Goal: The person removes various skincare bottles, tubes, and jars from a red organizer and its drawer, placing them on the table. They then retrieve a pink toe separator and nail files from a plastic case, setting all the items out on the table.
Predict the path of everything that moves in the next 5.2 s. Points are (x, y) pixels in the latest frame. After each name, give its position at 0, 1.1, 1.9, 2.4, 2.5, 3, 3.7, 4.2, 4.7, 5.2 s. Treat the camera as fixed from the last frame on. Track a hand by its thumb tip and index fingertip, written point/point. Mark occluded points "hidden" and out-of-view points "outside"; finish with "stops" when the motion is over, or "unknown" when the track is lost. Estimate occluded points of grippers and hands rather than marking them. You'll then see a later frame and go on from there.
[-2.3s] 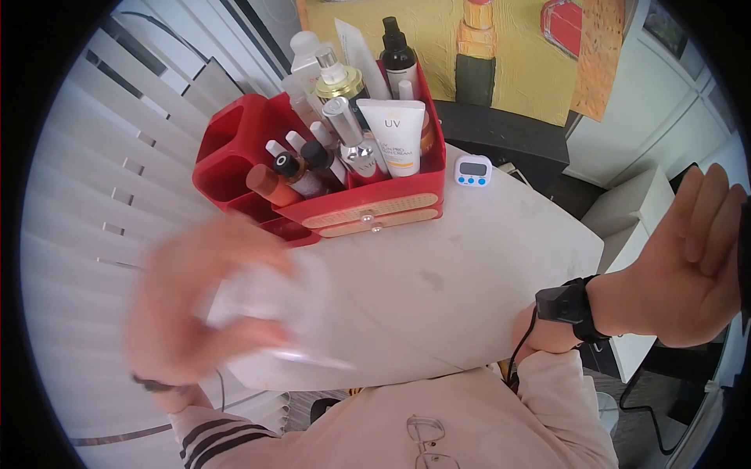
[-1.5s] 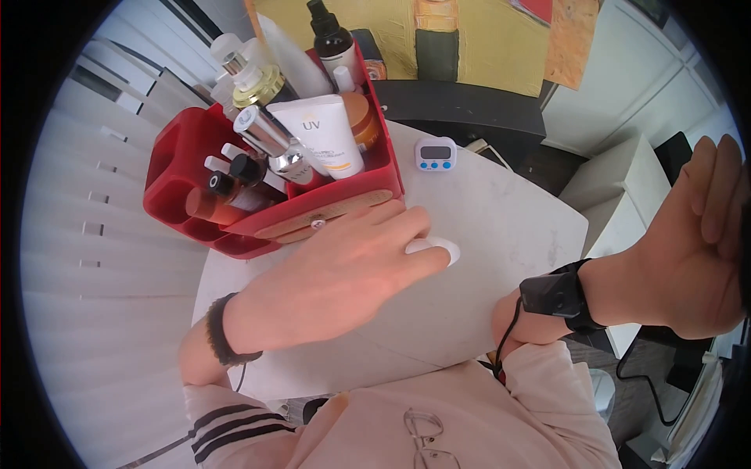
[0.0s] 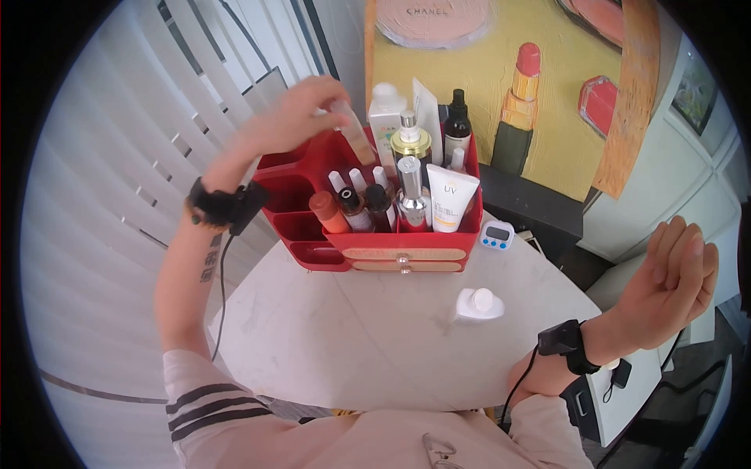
small beige foundation bottle: (354, 134) (441, 311) (444, 308) (443, 307) (443, 306) (446, 306) (331, 334) (331, 334) (331, 334) hidden
square white bottle with round cap: (385, 120) (385, 120) (385, 120) (385, 120) (385, 120) (385, 120) (379, 139) (377, 141) (360, 97) (276, 265)
left hand: (342, 118)/(345, 105) (438, 320)/(445, 301) (443, 326)/(455, 291) (451, 324)/(457, 298) (447, 323)/(455, 296) (445, 326)/(453, 285) (242, 241)/(261, 275) (201, 255)/(193, 267) (191, 247)/(205, 257) (292, 355)/(288, 242)
right hand: (695, 235)/(682, 286) (699, 232)/(681, 258) (688, 206)/(677, 257) (680, 207)/(669, 257) (684, 214)/(671, 260) (567, 179)/(576, 214) (398, 129)/(374, 100) (395, 137)/(375, 109) (377, 84)/(355, 51) (244, 296)/(289, 62)

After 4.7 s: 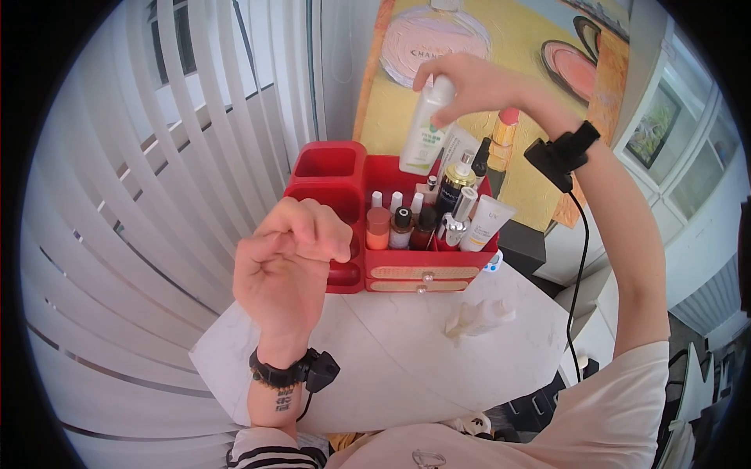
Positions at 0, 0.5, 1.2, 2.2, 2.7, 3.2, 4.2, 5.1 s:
square white bottle with round cap: (427, 127) (506, 238) (500, 284) (545, 275) (547, 272) (547, 263) (532, 281) (538, 338)
left hand: (271, 234)/(298, 247) (451, 340)/(437, 235) (463, 355)/(465, 279) (466, 336)/(456, 317) (468, 334)/(455, 317) (465, 321)/(452, 305) (440, 303)/(446, 298) (395, 267)/(426, 249)
right hand: (443, 119)/(423, 85) (524, 252)/(527, 106) (463, 361)/(457, 252) (586, 304)/(532, 251) (573, 301)/(536, 252) (583, 305)/(534, 242) (552, 352)/(512, 266) (529, 380)/(531, 325)

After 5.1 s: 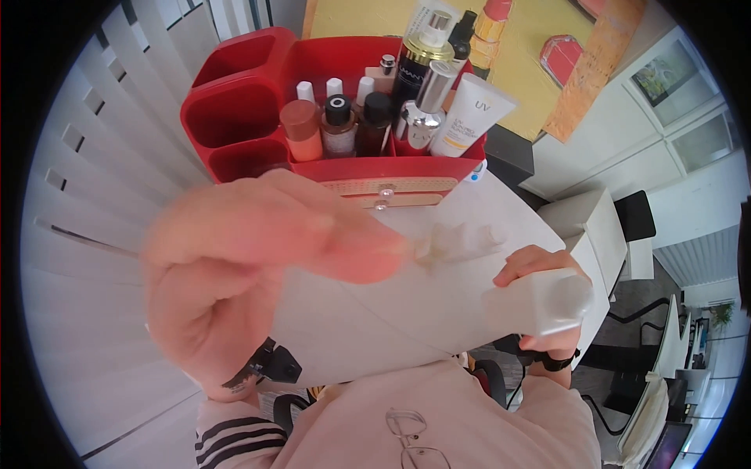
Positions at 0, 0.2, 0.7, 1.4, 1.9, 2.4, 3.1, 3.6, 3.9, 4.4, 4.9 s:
square white bottle with round cap: (537, 303) (526, 292) (504, 272) (495, 277) stops
white washing cream tube: (427, 12) (427, 12) (427, 12) (427, 12) (422, 28) (421, 16) hidden hidden (306, 264) (215, 265) (214, 295)
left hand: (246, 235)/(303, 185) (275, 253)/(235, 335) (241, 276)/(189, 317) (74, 209)/(147, 287) unknown
right hand: (518, 356)/(528, 278) (510, 316)/(522, 271) (490, 289)/(508, 258) (563, 140)/(569, 124) (418, 20)/(450, 7) outside unknown

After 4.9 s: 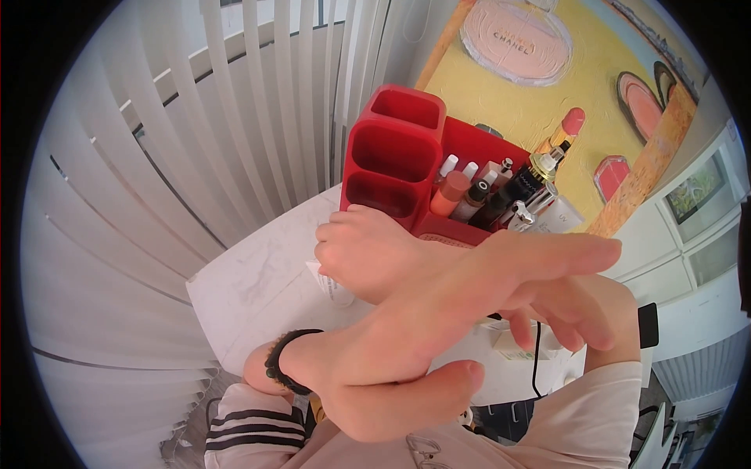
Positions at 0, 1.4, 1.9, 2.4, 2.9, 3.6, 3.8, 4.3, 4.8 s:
white washing cream tube: (332, 285) (348, 279) stops
dark spray bottle with cream label: (556, 156) (556, 156) (556, 156) (557, 165) (578, 147) (678, 240) (651, 261) (581, 293) (563, 262)
left hand: (446, 384)/(563, 235) (529, 389)/(523, 386) (506, 386)/(455, 374) (501, 390)/(454, 371) (494, 390)/(444, 374) (488, 321)/(496, 325) (512, 319)/(553, 271) (537, 355)/(554, 295) (548, 344)/(555, 256)
right hand: (333, 272)/(343, 266) (518, 108)/(528, 118) (558, 143)/(554, 117) (543, 177)/(543, 155) (569, 149)/(574, 120) (624, 218)/(657, 129) (615, 284)/(631, 169) (611, 305)/(596, 214) (563, 322)/(568, 217)

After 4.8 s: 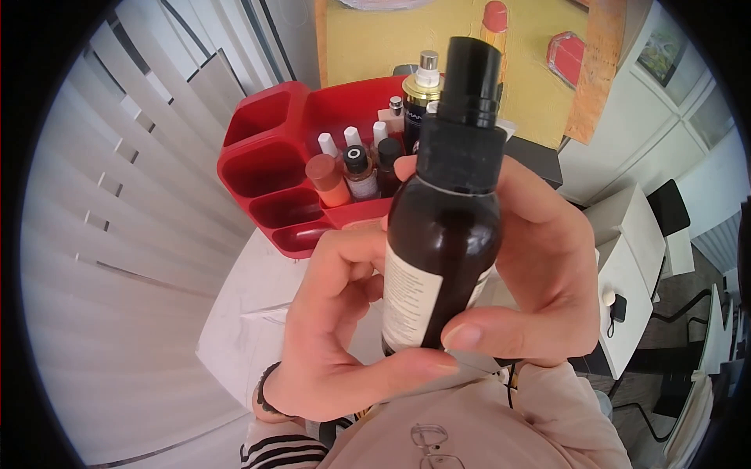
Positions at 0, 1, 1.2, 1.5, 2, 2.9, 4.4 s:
dark spray bottle with cream label: (441, 234) (464, 228) (463, 226) (465, 232) (459, 231) (438, 234) (442, 242)
left hand: (446, 369)/(410, 238) (410, 394)/(376, 226) (411, 397)/(379, 224) (414, 407)/(386, 229) (428, 419)/(391, 233) (440, 418)/(380, 224) (440, 411)/(406, 232)
right hand: (455, 339)/(422, 157) (507, 303)/(446, 127) (500, 300)/(438, 136) (513, 300)/(437, 139) (530, 280)/(445, 126) (513, 258)/(433, 124) (506, 267)/(417, 135)

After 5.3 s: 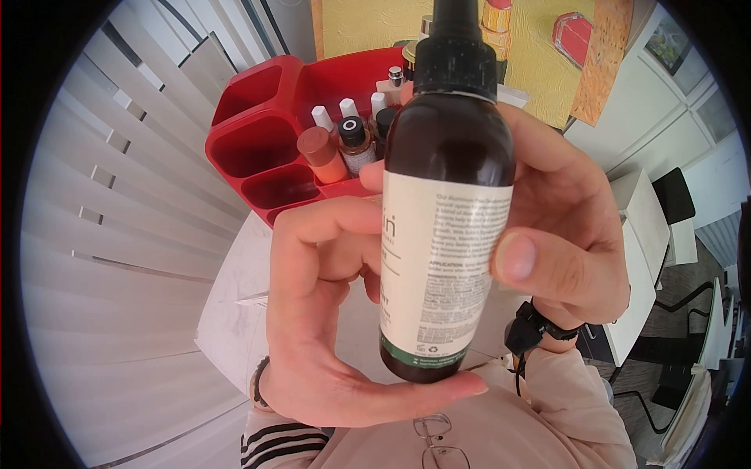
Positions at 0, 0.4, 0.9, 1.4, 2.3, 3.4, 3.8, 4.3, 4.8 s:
small beige foundation bottle: hidden hidden hidden hidden hidden (476, 253) (476, 253) (476, 253) (481, 234)
dark spray bottle with cream label: (444, 229) (442, 230) (442, 233) (444, 234) (443, 235) (666, 276) (592, 240) (570, 244) (575, 248)
right hand: (520, 255)/(413, 97) (517, 257)/(407, 104) (522, 258)/(406, 106) (524, 258)/(413, 103) (518, 259)/(414, 104) (708, 287)/(689, 224) (597, 234)/(610, 222) (571, 250)/(578, 234) (574, 261)/(578, 236)

